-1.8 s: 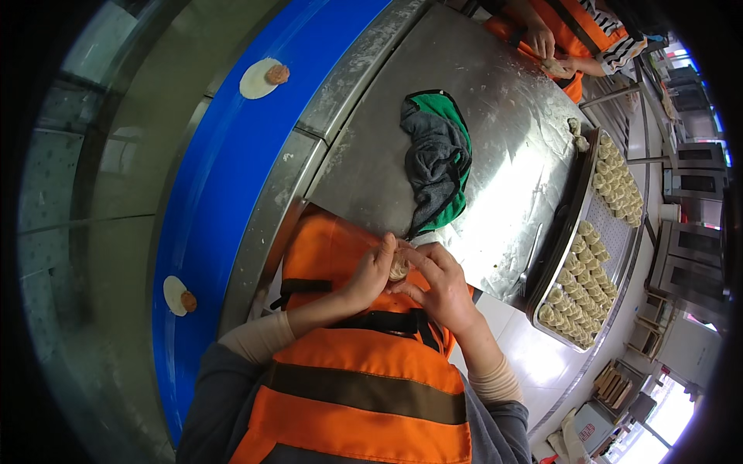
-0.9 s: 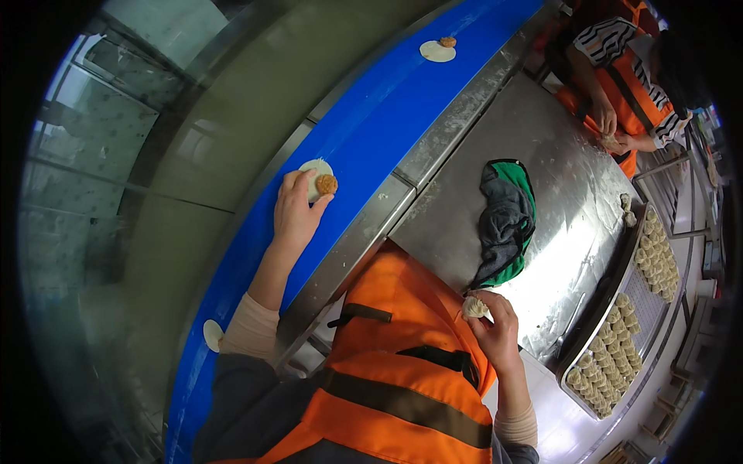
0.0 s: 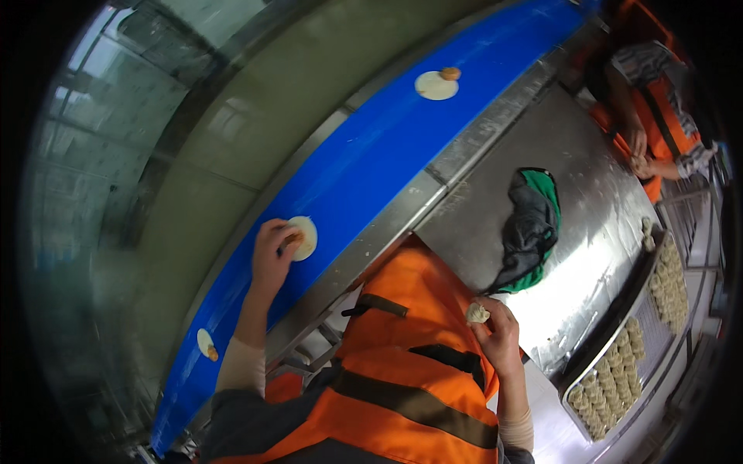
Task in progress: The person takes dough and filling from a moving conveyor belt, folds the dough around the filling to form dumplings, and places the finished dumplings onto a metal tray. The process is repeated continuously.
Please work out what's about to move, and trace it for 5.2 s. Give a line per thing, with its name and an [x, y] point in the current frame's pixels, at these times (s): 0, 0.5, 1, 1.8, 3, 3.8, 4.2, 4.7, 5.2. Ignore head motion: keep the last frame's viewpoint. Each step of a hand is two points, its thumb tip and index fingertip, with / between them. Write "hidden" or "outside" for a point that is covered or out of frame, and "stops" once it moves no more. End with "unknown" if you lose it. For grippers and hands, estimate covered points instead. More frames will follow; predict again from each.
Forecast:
pleated dumpling: [477, 313] [637, 334] [653, 352] hidden hidden hidden hidden hidden hidden
dumpling wrapper with filling: [300, 238] hidden hidden [503, 310] [492, 313] [490, 317] [483, 321] [486, 324] [486, 316]
left hand: [294, 244]/[292, 231] [279, 260]/[272, 245] [321, 263]/[319, 249] [480, 308]/[492, 289] [482, 321]/[489, 308] [480, 324]/[493, 279] [475, 333]/[489, 295] [479, 331]/[483, 322] [478, 319]/[483, 312]
right hand: [467, 324]/[475, 305] [628, 332]/[643, 326] [649, 352]/[657, 349] [638, 340]/[644, 329] [493, 327]/[499, 320] [485, 328]/[491, 316] [480, 333]/[486, 323] [496, 323]/[501, 315] [488, 328]/[493, 322]

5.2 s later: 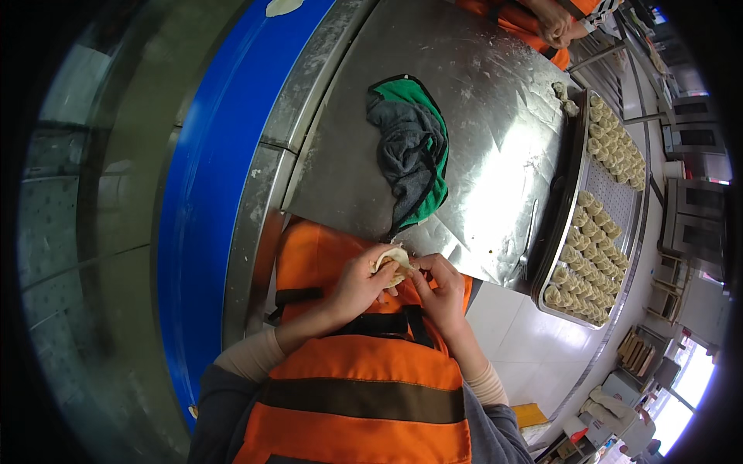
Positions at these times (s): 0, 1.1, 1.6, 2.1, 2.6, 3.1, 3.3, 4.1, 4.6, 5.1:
left hand: [395, 267]/[400, 256] [400, 274]/[406, 264] [398, 269]/[408, 253] [392, 268]/[403, 251] [389, 267]/[404, 249] [385, 254]/[400, 247] [382, 240]/[395, 254] [388, 239]/[395, 253] [391, 249]/[394, 255] [390, 247]/[386, 259]
right hand: [410, 271]/[414, 263] [408, 272]/[408, 261] [407, 270]/[410, 261] [409, 267]/[412, 259] [407, 267]/[409, 260] [403, 270]/[405, 261] [395, 271]/[397, 262] [398, 276]/[397, 265] [403, 277]/[400, 272] [402, 285]/[392, 274]

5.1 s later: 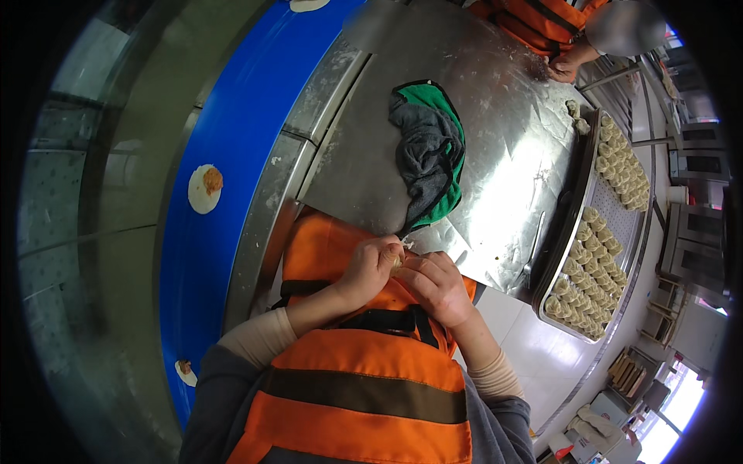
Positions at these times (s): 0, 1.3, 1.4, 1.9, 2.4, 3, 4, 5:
dumpling wrapper with filling: [397, 261] [397, 251] [392, 252] [428, 258] [625, 268] hidden hidden hidden
dumpling wrapper with filling: [206, 188] [187, 299] [187, 307] [187, 341] [234, 314] [354, 248] [418, 267] [417, 266]
left hand: [402, 245]/[396, 257] [198, 306]/[185, 299] [199, 311]/[188, 306] [182, 327]/[175, 315] [178, 293]/[180, 282] [333, 247]/[340, 223] [419, 268]/[424, 253] [418, 275]/[416, 228]
right hand: [410, 283]/[402, 271] [397, 262]/[391, 240] [395, 263]/[387, 241] [426, 266]/[425, 242] [619, 265]/[630, 262] [609, 259]/[625, 248] [428, 268]/[434, 263] [421, 272]/[421, 255]

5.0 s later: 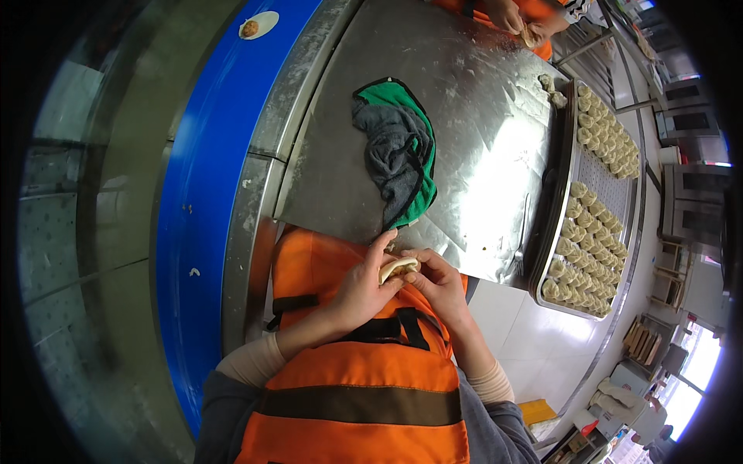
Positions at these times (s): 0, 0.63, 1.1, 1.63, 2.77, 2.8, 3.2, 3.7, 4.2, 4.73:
left hand: [403, 278]/[394, 230] [397, 268]/[404, 257] [397, 269]/[403, 262] [395, 270]/[404, 264] [393, 273]/[402, 260] [393, 272]/[402, 259] [390, 274]/[402, 249] [389, 269]/[403, 246] [387, 267]/[401, 247] [380, 246]/[396, 256]

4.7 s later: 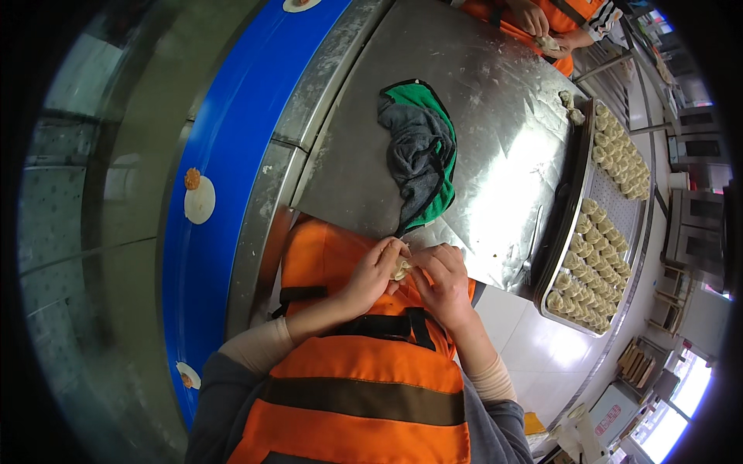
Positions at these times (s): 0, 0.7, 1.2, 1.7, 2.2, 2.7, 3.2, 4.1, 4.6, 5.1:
dumpling wrapper with filling: [401, 268] [402, 267] [399, 270] [397, 269] [399, 269] [635, 260] hidden hidden hidden hidden
left hand: [395, 244]/[409, 255] [400, 244]/[405, 255] [402, 249]/[405, 254] [401, 254]/[399, 262] [378, 240]/[411, 218] [251, 190]/[279, 180] [146, 236]/[146, 223] [203, 336]/[177, 313] [181, 338]/[167, 330] [219, 82]/[218, 68]
right hand: [416, 269]/[416, 260] [410, 273]/[412, 267] [409, 282]/[406, 269] [410, 283]/[405, 275] [403, 279]/[407, 253] [632, 258]/[642, 255] [627, 259]/[631, 246] [585, 179]/[584, 163] [562, 167]/[559, 152] [541, 206]/[541, 190]

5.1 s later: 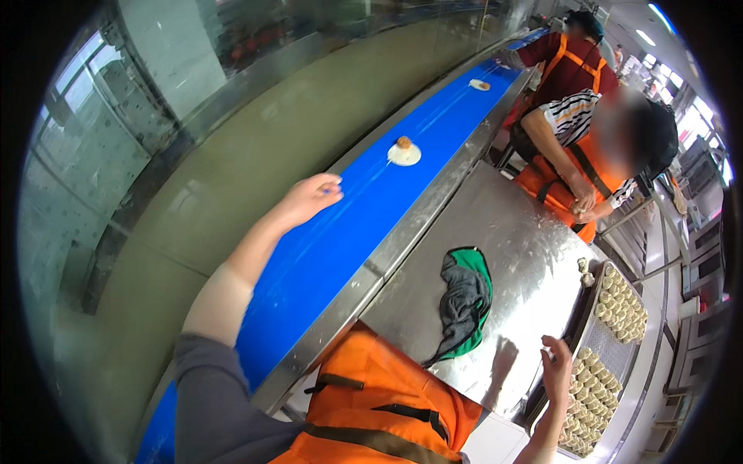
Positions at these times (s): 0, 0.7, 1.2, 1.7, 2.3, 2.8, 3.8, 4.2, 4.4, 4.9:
dumpling wrapper with filling: [404, 152] [371, 182] [354, 206] [327, 236] [290, 280] [427, 343] [430, 362] [428, 364] [425, 367] [422, 371]
left hand: [339, 197]/[339, 182] [370, 167]/[370, 160] [356, 213]/[356, 191] [328, 242]/[318, 228] [294, 266]/[295, 268] [430, 354]/[435, 328] [433, 369]/[437, 357] [434, 372]/[440, 361] [433, 376]/[439, 368] [425, 373]/[434, 366]
right hand: [544, 352]/[547, 340] [506, 393]/[509, 382] [506, 381]/[508, 371] [501, 380]/[505, 369] [495, 372]/[497, 359] [452, 361]/[448, 349] [446, 365]/[449, 364] [440, 368]/[443, 362] [440, 373]/[442, 367] [434, 374]/[436, 367]

